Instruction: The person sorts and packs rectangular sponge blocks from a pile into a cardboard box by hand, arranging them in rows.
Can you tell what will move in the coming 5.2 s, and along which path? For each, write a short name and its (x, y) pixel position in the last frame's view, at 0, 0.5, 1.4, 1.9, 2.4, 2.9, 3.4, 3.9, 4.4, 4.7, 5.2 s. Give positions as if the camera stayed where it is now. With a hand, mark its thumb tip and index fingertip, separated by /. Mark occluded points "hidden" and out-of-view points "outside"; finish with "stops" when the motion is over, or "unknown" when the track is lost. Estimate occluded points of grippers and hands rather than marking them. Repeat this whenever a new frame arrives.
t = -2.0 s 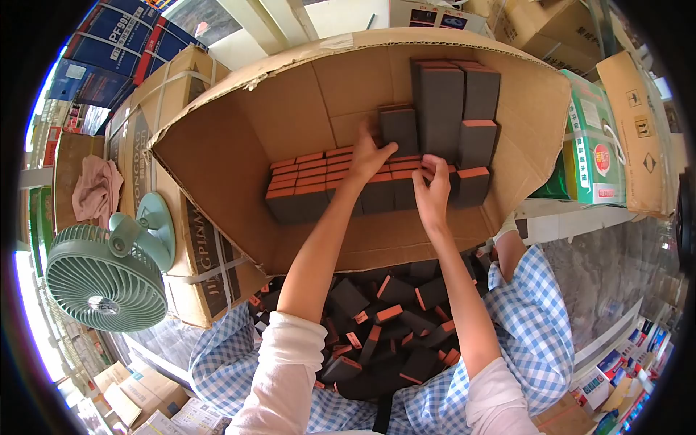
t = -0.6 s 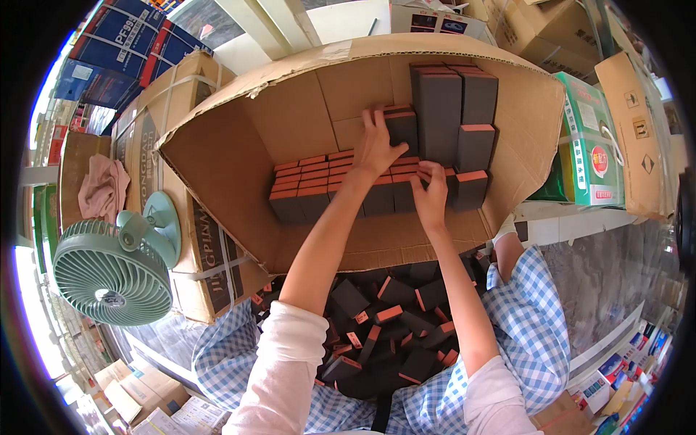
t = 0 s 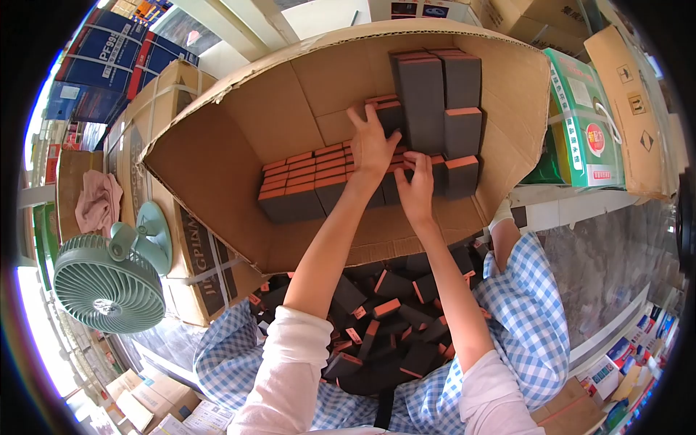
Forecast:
black and orange sponge block: (390, 120) (387, 123) (355, 102) (367, 112) (384, 118) (382, 123) (381, 141) stops
left hand: (396, 135)/(372, 108) (384, 108)/(372, 87) (354, 116)/(341, 105) (359, 118)/(345, 107) (378, 132)/(375, 102) (377, 147)/(362, 101) (342, 312)/(337, 293) (350, 330)/(344, 314) (359, 332)/(347, 315) (359, 337)/(346, 321) (351, 340)/(337, 321)
right hand: (399, 169)/(407, 156) (400, 168)/(407, 156) (402, 167)/(407, 157) (401, 168)/(405, 158) (398, 169)/(403, 159) (390, 185)/(395, 168) (376, 292)/(382, 274) (381, 321)/(394, 303) (383, 329)/(390, 314) (393, 318)/(395, 304) (401, 313)/(396, 293)

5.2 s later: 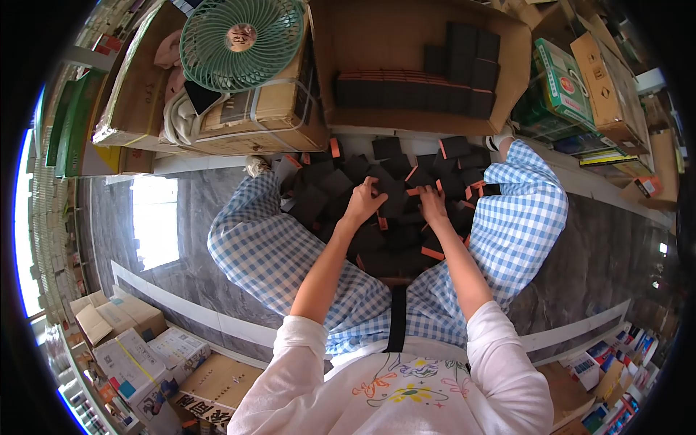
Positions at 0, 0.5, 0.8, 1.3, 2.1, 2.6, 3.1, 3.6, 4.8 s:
black and orange sponge block: (384, 183) (393, 182) (382, 156) (389, 158) (383, 158) (381, 156) (398, 174) (404, 175) (394, 177)
black and orange sponge block: (414, 197) (407, 209) (408, 195) (416, 172) (414, 174) (427, 161) (419, 180) (411, 193) (408, 180)
left hand: (385, 197)/(374, 180) (382, 181)/(373, 167) (365, 156)/(360, 144) (365, 161)/(367, 160) (360, 158)/(364, 160) (359, 158)/(370, 164) (384, 166)/(396, 176) (385, 170)/(388, 160) (381, 169)/(382, 159)
right hand: (420, 206)/(419, 185) (414, 208)/(411, 194) (412, 196)/(420, 190) (428, 177)/(428, 178) (418, 188)/(422, 178) (437, 181)/(431, 180) (421, 188)/(418, 174) (438, 179)/(428, 173) (411, 192)/(423, 171)

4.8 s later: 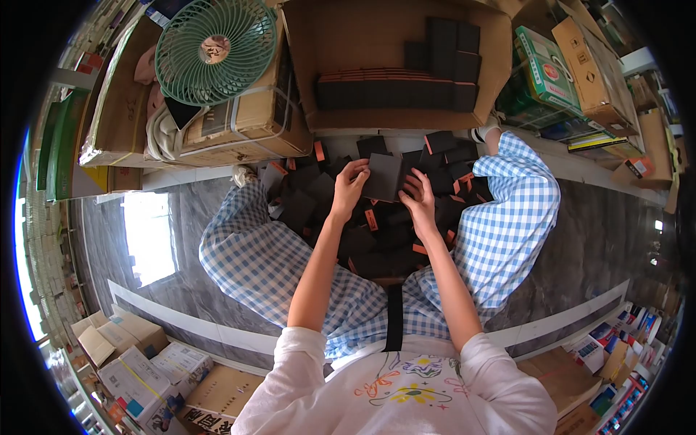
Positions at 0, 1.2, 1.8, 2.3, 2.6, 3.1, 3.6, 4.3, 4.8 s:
black and orange sponge block: (382, 177) (376, 173) (378, 173) (393, 174) (393, 170) (391, 113) (412, 62) (417, 61) (419, 61)
black and orange sponge block: (396, 181) (394, 174) (397, 174) hidden hidden hidden (414, 43) (418, 42) (422, 42)
left hand: (368, 171)/(368, 161) (389, 183)/(362, 167) (389, 185)/(364, 166) (377, 177)/(371, 164) (377, 169)/(371, 159) (378, 114)/(364, 100) (403, 65)/(391, 51) (410, 62)/(404, 48) (421, 60)/(417, 41)
right hand: (400, 193)/(410, 170) (389, 195)/(402, 172) (387, 198)/(404, 173) (410, 186)/(420, 168) (411, 178)/(418, 162) (426, 109)/(429, 103) (422, 64)/(426, 68) (424, 75)/(431, 69) (424, 82)/(431, 75)

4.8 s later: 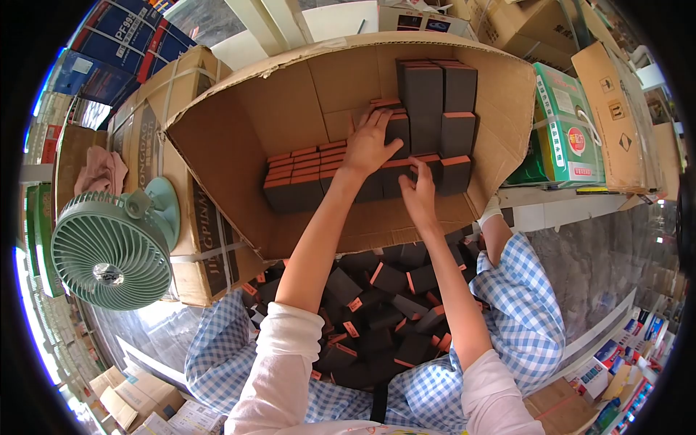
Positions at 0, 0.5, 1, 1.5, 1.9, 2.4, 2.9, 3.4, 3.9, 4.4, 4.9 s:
black and orange sponge block: hidden hidden hidden (349, 333) (349, 333) (349, 333) (352, 334) (353, 320) (354, 309) (354, 310) (353, 317)
black and orange sponge block: hidden hidden hidden hidden hidden (381, 322) (374, 329) (368, 326) (380, 318) (380, 316) (387, 317)
left hand: (397, 137)/(388, 108) (407, 139)/(387, 102) (410, 128)/(380, 102) (381, 239)/(367, 215) (339, 326)/(330, 310) (347, 330)/(338, 314) (353, 327)/(351, 316) (349, 317)/(347, 310) (356, 314)/(348, 300) (363, 322)/(353, 301) (367, 315)/(362, 301)
right hand: (403, 175)/(412, 158) (399, 200)/(406, 182) (402, 198)/(408, 183) (404, 238)/(414, 220) (365, 314)/(372, 298) (376, 324)/(382, 312) (366, 334)/(373, 322) (366, 336)/(371, 323) (383, 328)/(392, 316) stops

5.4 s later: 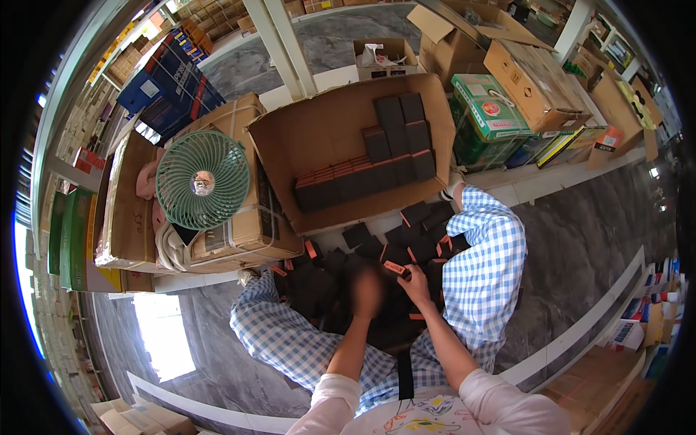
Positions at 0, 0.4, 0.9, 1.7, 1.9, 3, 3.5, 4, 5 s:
black and orange sponge block: (365, 266) (364, 258) (336, 267) (345, 268) (344, 267) (355, 276) (363, 277) (355, 277) (380, 277)
black and orange sponge block: (395, 270) (394, 260) (381, 263) (375, 274) (386, 270) (391, 263) (376, 269) (366, 275) (392, 270)
left hand: (381, 284)/(375, 274) (363, 267)/(364, 265) (342, 267)/(335, 261) (349, 272)/(341, 263) (348, 271)/(338, 260) (351, 267)/(346, 267) (365, 269)/(359, 268) (367, 269)/(351, 267) (390, 298)/(378, 256)
right hand: (398, 278)/(404, 266) (398, 270)/(403, 260) (390, 269)/(391, 257) (384, 280)/(383, 267) (393, 274)/(399, 267) (394, 273)/(399, 266) (382, 279)/(384, 268) (370, 293)/(371, 275) (396, 268)/(383, 269)

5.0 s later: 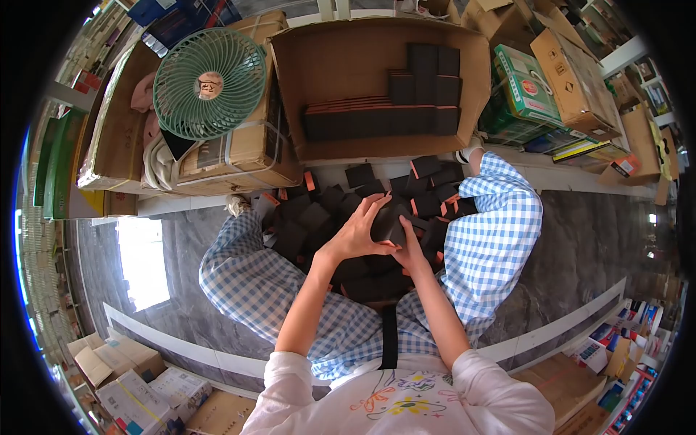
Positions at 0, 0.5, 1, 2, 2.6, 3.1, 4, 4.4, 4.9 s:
black and orange sponge block: (386, 223) (385, 231) (401, 219) (394, 207) (397, 210) (399, 217) (396, 220) (396, 215) (391, 185)
black and orange sponge block: (399, 217) (407, 226) (418, 221) (401, 187) (393, 190) (397, 204) (394, 206) (393, 202) (384, 168)
left hand: (393, 248)/(391, 199) (388, 259)/(388, 206) (363, 216)/(373, 224) (381, 226)/(369, 211) (377, 225)/(374, 189) (379, 231)/(387, 198) (379, 232)/(389, 204) (381, 227)/(378, 193) (374, 199)/(364, 168)
right hand: (403, 218)/(387, 215) (398, 226)/(384, 225) (417, 213)/(395, 211) (406, 212)/(409, 199) (409, 205)/(407, 196) (420, 201)/(405, 196) (414, 204)/(410, 196) (413, 200)/(411, 195) (421, 176)/(404, 176)

